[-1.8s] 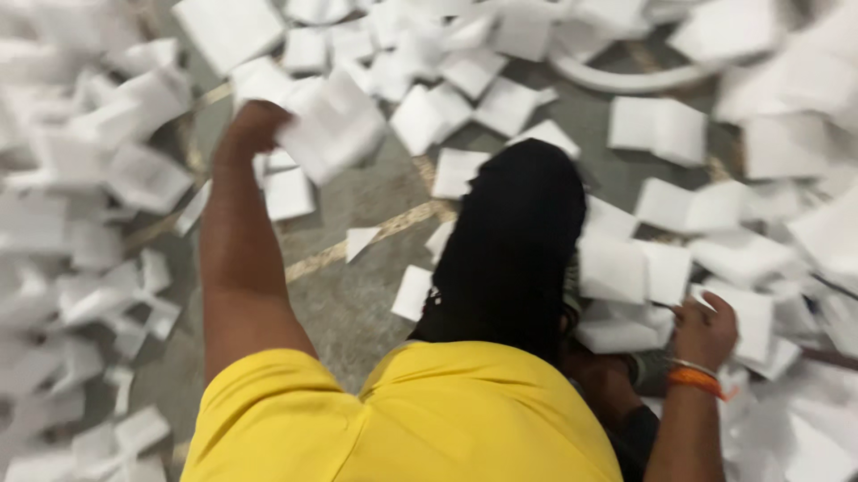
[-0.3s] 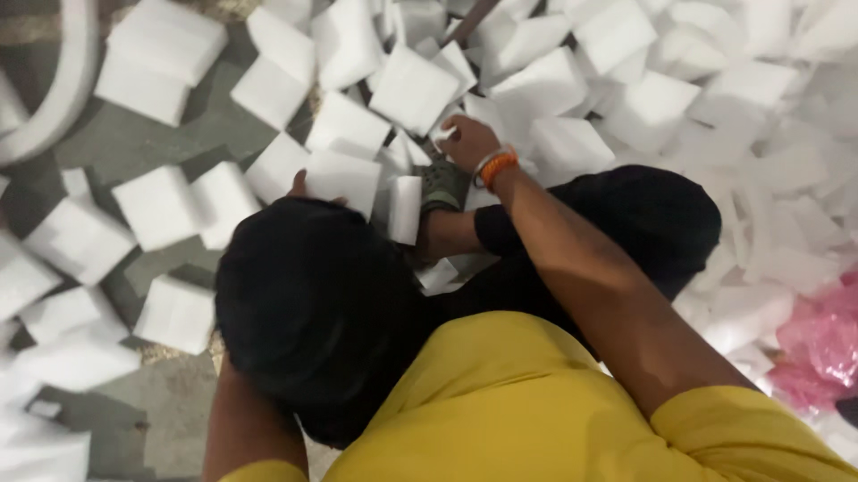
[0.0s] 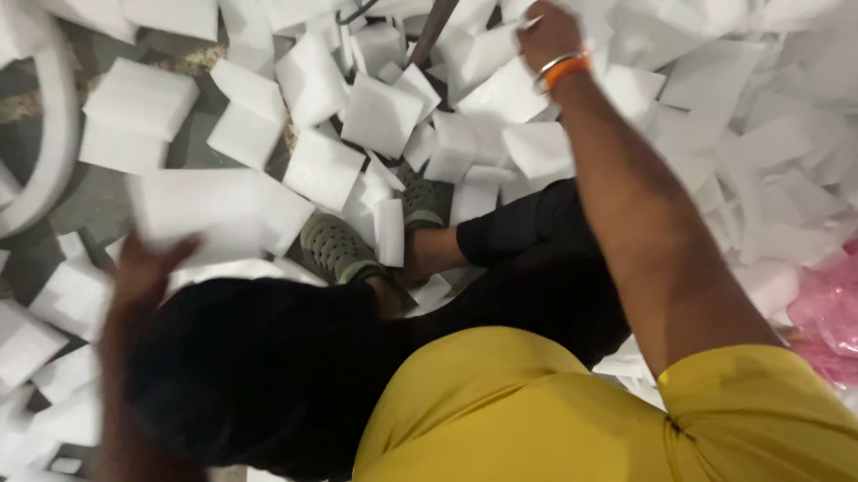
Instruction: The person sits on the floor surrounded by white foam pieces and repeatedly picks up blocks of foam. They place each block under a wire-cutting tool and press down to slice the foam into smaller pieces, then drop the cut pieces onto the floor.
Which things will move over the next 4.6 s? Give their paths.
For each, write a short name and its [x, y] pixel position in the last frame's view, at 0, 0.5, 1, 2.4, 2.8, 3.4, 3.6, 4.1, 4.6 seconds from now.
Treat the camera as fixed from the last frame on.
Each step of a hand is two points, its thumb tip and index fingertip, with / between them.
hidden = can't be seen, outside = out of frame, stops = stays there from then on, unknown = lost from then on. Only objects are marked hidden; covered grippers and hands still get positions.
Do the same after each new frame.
white L-shaped foam block: [201, 213] [285, 195] [282, 181] [238, 182] [346, 189] [357, 171] [362, 169] [333, 196] [335, 183]
white square foam slab: hidden hidden [559, 46] [410, 106] [379, 117] [391, 105] [394, 100] [382, 114] [299, 211]
left hand: [203, 243]/[176, 225] [271, 245]/[229, 206] [276, 208]/[229, 172] [254, 215]/[238, 186] [318, 218]/[300, 195] [311, 220]/[305, 208] [227, 210]/[220, 197] [339, 212]/[278, 171] [289, 215]/[280, 170]
right hand: [513, 34]/[523, 22] outside [565, 16]/outside [412, 173]/[408, 143] [391, 207]/[378, 174] [398, 194]/[390, 158] [398, 191]/[398, 154] [401, 189]/[396, 154] [385, 189]/[397, 99]

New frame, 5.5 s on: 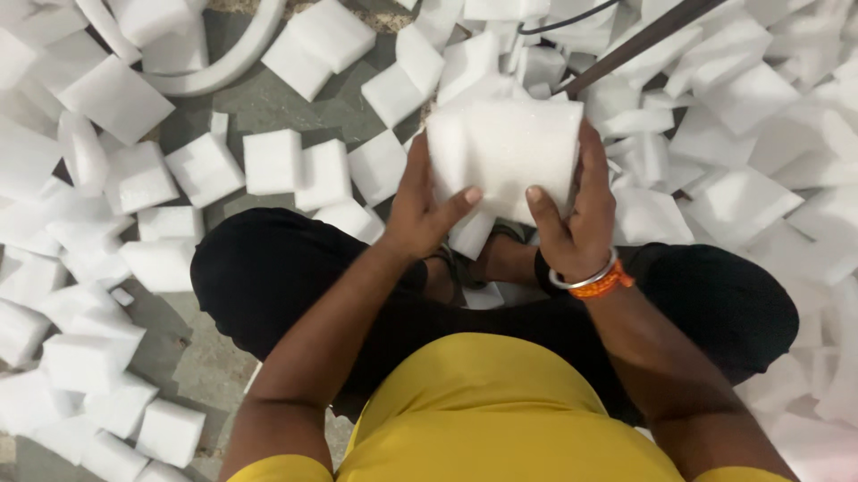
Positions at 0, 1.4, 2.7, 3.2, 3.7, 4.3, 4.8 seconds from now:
white L-shaped foam block: [519, 158] [524, 144] [518, 3] [504, 104] [505, 102] [516, 73] outside
white square foam slab: [449, 154] [460, 148] [450, 15] [453, 109] [450, 101] [458, 76] outside
left hand: [455, 172]/[412, 114] [457, 136]/[448, 104] outside [453, 91]/[436, 44] [467, 134]/[432, 47] [453, 66]/[443, 30] outside
right hand: [544, 182]/[599, 120] [561, 130]/[557, 95] outside [539, 82]/[541, 55] [588, 72]/[556, 50] [552, 63]/[567, 14] outside

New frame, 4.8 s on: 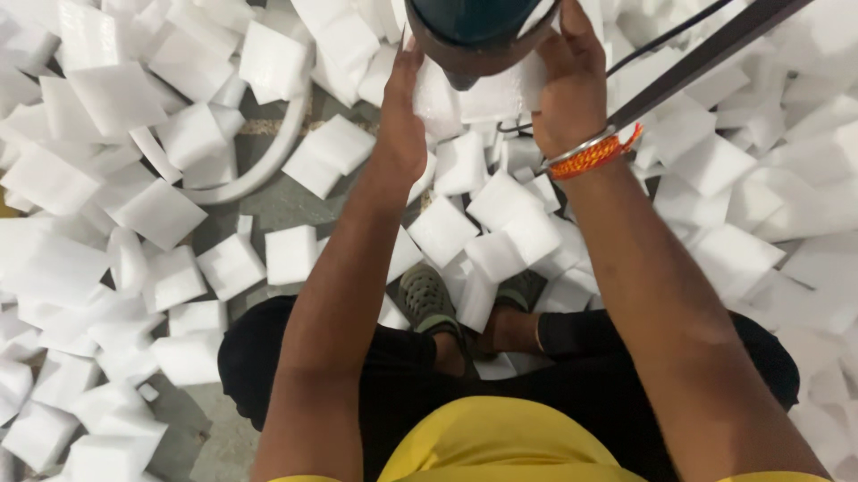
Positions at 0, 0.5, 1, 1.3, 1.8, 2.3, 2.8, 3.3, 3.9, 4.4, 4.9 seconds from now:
white L-shaped foam block: [488, 88] [493, 108] [490, 158] [496, 201] [464, 175] [455, 160] [482, 82] [494, 178] [481, 185] [207, 266] outside
white square foam slab: [433, 96] [434, 111] [443, 164] [458, 210] [422, 188] [462, 123] [446, 81] [459, 176] [437, 184] [180, 286] hidden
left hand: [400, 61]/[420, 39] [409, 107]/[424, 64] [437, 161]/[431, 120] [478, 272]/[445, 179] [372, 169]/[437, 174] [414, 151]/[385, 109] [401, 47]/[418, 37] [460, 217]/[420, 108] [440, 207]/[425, 155] [169, 284]/[128, 296] outside
right hand: [539, 33]/outside [529, 89]/[547, 35] [519, 154]/[530, 114] [532, 183]/[519, 167] [501, 245]/[514, 165] [501, 185]/[512, 140] [510, 87]/[532, 51] [534, 147]/[554, 94] [488, 142]/[508, 100] [469, 223]/[471, 192] [476, 193]/[478, 181]

